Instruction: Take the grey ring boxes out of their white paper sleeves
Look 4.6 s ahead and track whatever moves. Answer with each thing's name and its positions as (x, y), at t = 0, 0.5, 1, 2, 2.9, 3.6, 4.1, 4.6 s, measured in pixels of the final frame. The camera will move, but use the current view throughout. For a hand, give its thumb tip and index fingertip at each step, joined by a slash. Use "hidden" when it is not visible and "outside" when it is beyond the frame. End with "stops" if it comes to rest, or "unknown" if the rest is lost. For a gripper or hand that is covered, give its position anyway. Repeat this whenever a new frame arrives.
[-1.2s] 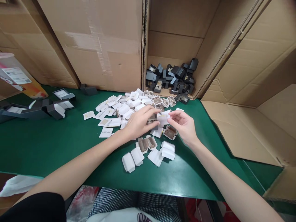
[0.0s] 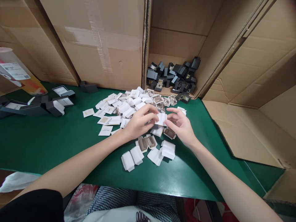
grey hinged ring box: (155, 123) (156, 123) (152, 119) (152, 123) (156, 119) (154, 122) (158, 125) (162, 125)
white folded paper liner: (161, 119) (164, 118) (164, 118) (153, 121) hidden (154, 120) (156, 126) (160, 125)
left hand: (155, 119)/(157, 123) (158, 119)/(163, 117) (149, 112)/(152, 107) (148, 114)/(152, 113) (158, 116)/(157, 111) (155, 117)/(158, 114) (157, 122)/(160, 118) (158, 130)/(164, 121)
right hand: (166, 121)/(167, 111) (168, 121)/(169, 112) (169, 118)/(171, 117) (161, 129)/(154, 125) (159, 130)/(154, 121) (159, 130)/(153, 129) (162, 126)/(158, 125) (162, 127)/(158, 124)

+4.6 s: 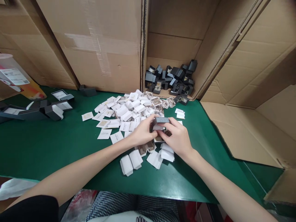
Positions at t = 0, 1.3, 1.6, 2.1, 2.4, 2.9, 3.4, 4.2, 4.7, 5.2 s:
grey hinged ring box: (161, 127) (154, 123) (153, 122) (163, 127) (162, 127) (163, 128) (162, 131) (149, 117) (149, 121) (149, 121)
white folded paper liner: (159, 128) (154, 122) (153, 123) (162, 128) (162, 128) (163, 130) (162, 133) (150, 119) (150, 123) (150, 122)
white printed lid card: (180, 123) (174, 121) (172, 116) (175, 116) (168, 118) (161, 124) (161, 125) (147, 112) (148, 115) (149, 115)
left hand: (157, 132)/(163, 123) (154, 119)/(154, 117) (153, 118)/(153, 116) (161, 129)/(163, 117) (161, 128)/(163, 118) (162, 129)/(163, 122) (164, 126)/(163, 122) (151, 110)/(150, 107) (154, 113)/(152, 111) (153, 113)/(152, 112)
right hand: (161, 130)/(157, 126) (173, 119)/(174, 118) (173, 120)/(171, 114) (177, 114)/(176, 111) (171, 119)/(172, 117) (167, 124)/(166, 124) (167, 124)/(164, 124) (178, 116)/(178, 113) (179, 119)/(178, 118) (168, 136)/(170, 133)

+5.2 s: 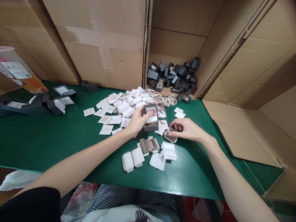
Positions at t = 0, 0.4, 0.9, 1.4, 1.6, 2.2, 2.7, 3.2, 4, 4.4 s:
white ring insert with brown underside: (171, 135) (176, 127) (188, 129) (195, 131) (194, 132) (177, 116) (174, 114) (171, 118) (167, 123) (166, 121)
right hand: (168, 133)/(171, 130) (172, 126)/(174, 123) (176, 119)/(175, 117) (194, 114)/(199, 117) (188, 121)/(194, 125) (186, 114)/(187, 114) (181, 114)/(181, 115) (173, 121)/(171, 118) (166, 128)/(166, 120) (168, 127)/(166, 117)

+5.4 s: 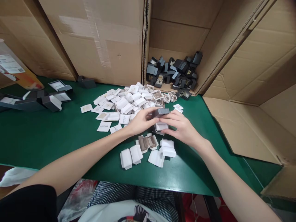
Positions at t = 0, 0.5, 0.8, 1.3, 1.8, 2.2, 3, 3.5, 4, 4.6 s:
grey hinged ring box: (160, 120) (161, 119) (160, 115) (157, 110) (158, 111) (158, 111) (161, 114) (162, 114) (161, 117) (163, 118)
white printed lid card: hidden hidden (159, 114) (158, 113) (160, 119) (161, 121) (162, 121) (162, 118) (161, 112) (163, 115)
white ring insert with brown underside: (161, 126) (161, 124) (161, 122) (162, 118) hidden hidden hidden hidden (160, 123) (162, 126)
left hand: (159, 120)/(164, 111) (156, 126)/(165, 110) (160, 120)/(162, 106) (161, 119)/(158, 99) (162, 121)/(161, 102) (162, 123)/(160, 104) (165, 126)/(164, 107) (163, 126)/(163, 106) (163, 114)/(162, 110) (165, 117)/(165, 112)
right hand: (162, 131)/(157, 123) (163, 131)/(157, 121) (164, 126)/(160, 118) (165, 119)/(165, 116) (164, 118)/(164, 117) (166, 118)/(164, 119) (166, 118)/(164, 118) (167, 116)/(168, 115) (165, 118)/(161, 116) (166, 118)/(164, 119)

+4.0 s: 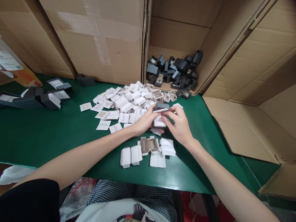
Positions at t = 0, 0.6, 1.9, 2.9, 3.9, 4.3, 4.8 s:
grey hinged ring box: (160, 116) (163, 117) (160, 118) (167, 114) stops
white printed lid card: (160, 111) (163, 114) (161, 109) (181, 108) (176, 123) stops
white ring insert with brown underside: (160, 122) (162, 125) (160, 121) (168, 119) hidden hidden hidden
left hand: (162, 113)/(162, 109) (165, 116)/(164, 111) (159, 114)/(163, 110) (164, 118)/(166, 106) stops
right hand: (164, 117)/(160, 115) (165, 117)/(163, 118) (167, 116)/(165, 109) (186, 110)/(185, 109) (167, 116)/(166, 117) (167, 115)/(164, 116) (168, 115)/(167, 118)

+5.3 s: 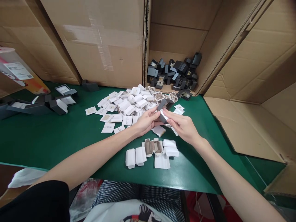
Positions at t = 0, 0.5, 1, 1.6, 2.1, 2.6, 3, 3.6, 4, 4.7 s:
grey hinged ring box: (163, 111) (159, 114) (156, 116) (163, 117) (168, 120) (168, 125) (165, 127) (134, 94) (85, 89) (83, 84)
white printed lid card: (175, 130) (185, 121) (171, 112) (172, 110) (169, 114) (168, 118) (166, 120) hidden hidden hidden
white ring insert with brown underside: hidden (160, 118) (156, 119) (164, 117) (169, 122) (168, 128) (164, 132) (114, 105) (87, 90) (82, 88)
left hand: (162, 113)/(165, 108) (161, 113)/(160, 108) (158, 113)/(160, 111) (158, 112)/(164, 112) (165, 115)/(169, 119) (166, 120)/(170, 121) (165, 122)/(167, 123) (134, 98)/(138, 93) (86, 88)/(86, 87) (130, 82)/(133, 78)
right hand: (168, 121)/(162, 112) (181, 107)/(176, 115) (175, 115)/(177, 111) (175, 112)/(177, 109) (173, 115)/(172, 109) (168, 118)/(172, 116) (167, 121)/(168, 117) (180, 111)/(179, 111) (176, 113)/(174, 114) (164, 99)/(160, 96)

